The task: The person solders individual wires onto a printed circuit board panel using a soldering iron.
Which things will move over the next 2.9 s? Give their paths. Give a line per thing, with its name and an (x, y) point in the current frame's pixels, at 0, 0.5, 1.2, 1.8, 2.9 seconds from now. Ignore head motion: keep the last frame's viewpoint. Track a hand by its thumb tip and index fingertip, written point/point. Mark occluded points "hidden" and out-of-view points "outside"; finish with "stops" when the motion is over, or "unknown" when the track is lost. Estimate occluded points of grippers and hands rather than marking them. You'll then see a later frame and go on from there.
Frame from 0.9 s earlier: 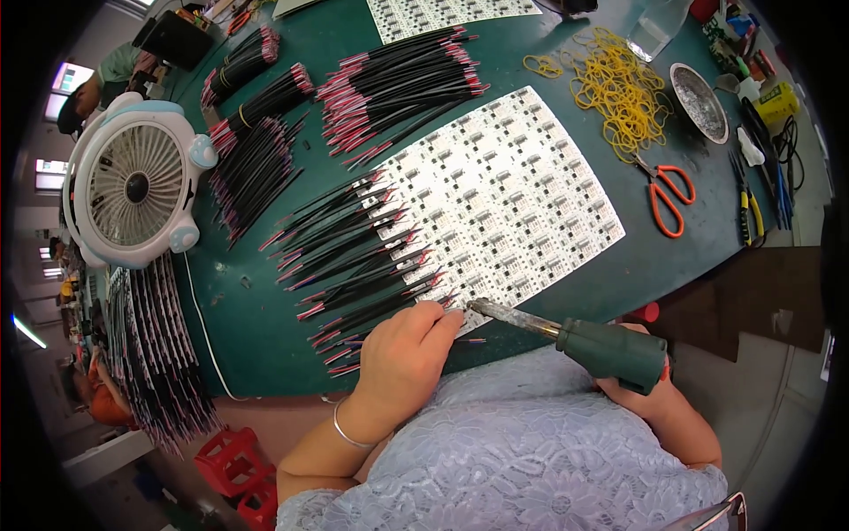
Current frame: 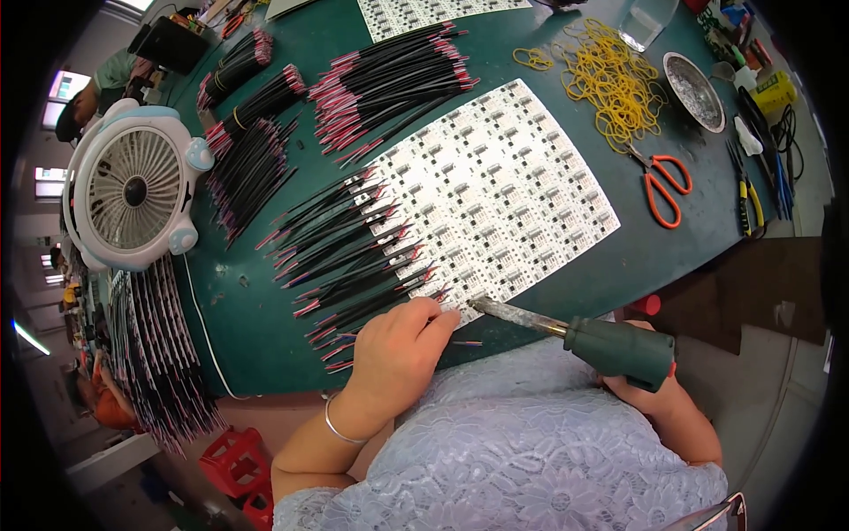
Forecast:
green soldering gun: (613, 349) (599, 354) (679, 211) (689, 188) (699, 179)
small bunch of black wires with red tips: (393, 46) (393, 46) (393, 46) (393, 46) (409, 40)
left hand: (435, 334)/(452, 316) (440, 338)/(453, 323) (358, 286)/(367, 253) (398, 73)/(401, 42) (409, 51)/(395, 43)
right hand: (597, 380)/(593, 353) (588, 387)/(588, 346) (672, 238)/(659, 204) (685, 209)/(669, 178) (694, 200)/(676, 171)

